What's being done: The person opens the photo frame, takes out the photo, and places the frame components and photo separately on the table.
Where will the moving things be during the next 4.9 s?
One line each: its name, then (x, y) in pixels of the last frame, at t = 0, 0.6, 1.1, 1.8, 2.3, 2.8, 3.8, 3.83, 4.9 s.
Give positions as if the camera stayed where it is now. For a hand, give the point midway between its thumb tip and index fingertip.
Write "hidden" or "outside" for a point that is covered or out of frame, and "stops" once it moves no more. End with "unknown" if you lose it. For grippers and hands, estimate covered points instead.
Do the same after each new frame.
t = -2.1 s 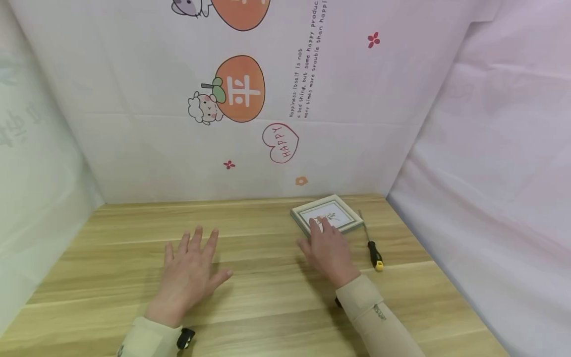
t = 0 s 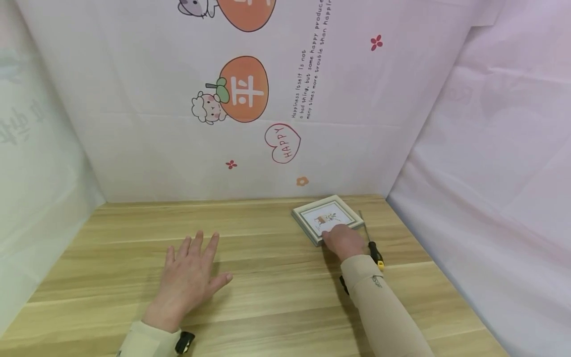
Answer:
photo frame: (327, 218) (324, 220) (317, 225) (306, 228) (298, 231) (291, 234) (284, 238) (284, 238) (277, 243)
right hand: (337, 238) (335, 241) (330, 247) (323, 252) (318, 254) (315, 255) (313, 259) (312, 259) (309, 263)

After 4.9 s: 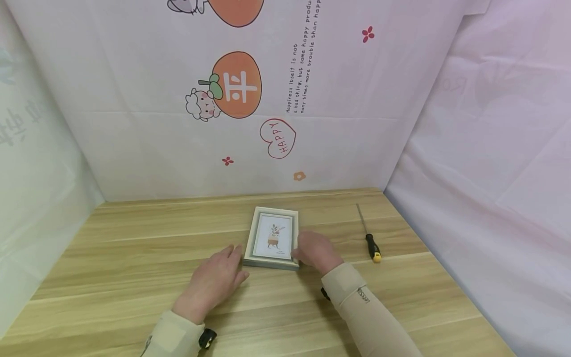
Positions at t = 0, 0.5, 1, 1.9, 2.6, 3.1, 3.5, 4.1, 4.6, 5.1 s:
photo frame: (273, 237) (272, 238) (271, 239) (269, 244) (266, 246) (265, 248) (264, 250) stops
left hand: (250, 259) (250, 258) (251, 259) (252, 262) (252, 270) (250, 272) (249, 270) stops
right hand: (306, 256) (305, 257) (304, 259) (299, 262) (299, 264) (299, 267) stops

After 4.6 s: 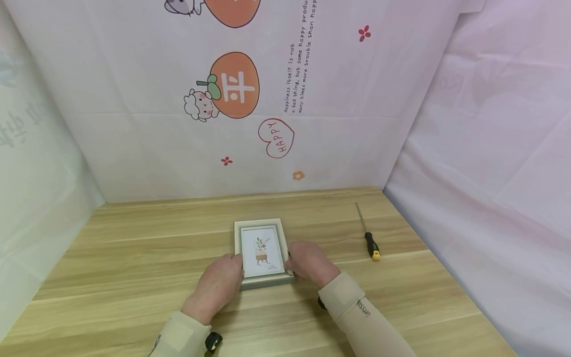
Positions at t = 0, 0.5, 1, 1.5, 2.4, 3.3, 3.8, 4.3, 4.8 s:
right hand: (296, 268) (295, 268) (295, 269) (295, 267) (293, 263) (294, 260) (293, 257) (289, 253) (284, 245)

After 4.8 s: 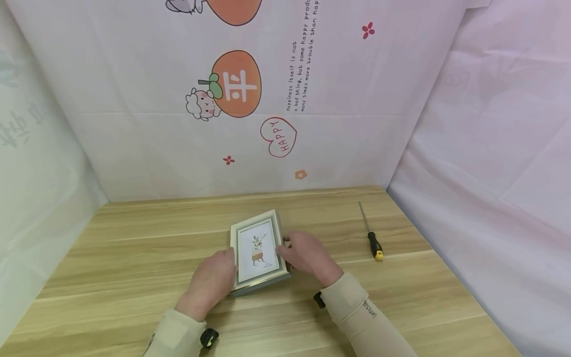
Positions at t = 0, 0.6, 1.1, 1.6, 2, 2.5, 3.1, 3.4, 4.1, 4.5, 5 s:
photo frame: (258, 251) (255, 248) (252, 247) (250, 247) (248, 248) (245, 248) (242, 249) (239, 248) (235, 244) (229, 241) (225, 242)
left hand: (240, 264) (266, 246) (281, 257) (281, 254) (278, 255) (273, 253) (269, 250) (257, 244) (241, 249) (232, 245) (225, 246)
right hand: (286, 245) (280, 245) (276, 239) (272, 240) (269, 241) (266, 240) (263, 236) (269, 235) (273, 241) (274, 243) (275, 246)

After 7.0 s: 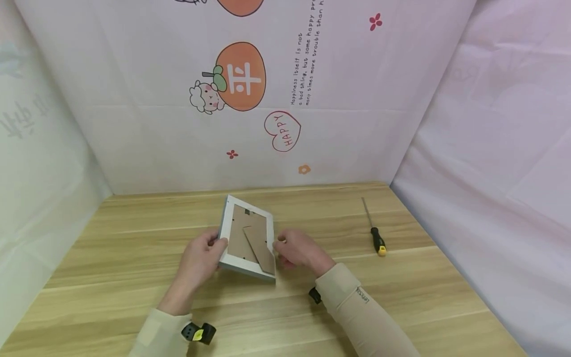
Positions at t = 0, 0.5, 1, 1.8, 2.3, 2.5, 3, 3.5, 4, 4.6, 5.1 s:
photo frame: (248, 238) (256, 238) (260, 241) (265, 245) (265, 248) stops
left hand: (231, 234) (238, 237) (242, 240) (249, 248) (249, 257) (247, 261) (247, 265) stops
right hand: (281, 244) (285, 249) (289, 249) (296, 253) (297, 253) stops

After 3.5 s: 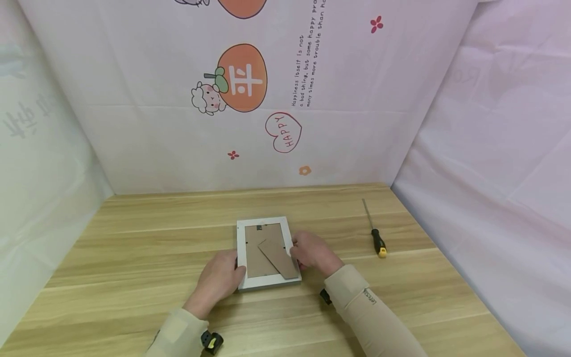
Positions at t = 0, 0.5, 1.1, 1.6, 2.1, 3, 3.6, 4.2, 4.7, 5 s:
left hand: (248, 267) (249, 266) (250, 266) (250, 266) (255, 256) (259, 263) stops
right hand: (298, 250) (298, 250) (298, 249) (298, 250) (297, 250) (297, 250) (311, 229) (338, 225) (357, 223) (366, 225)

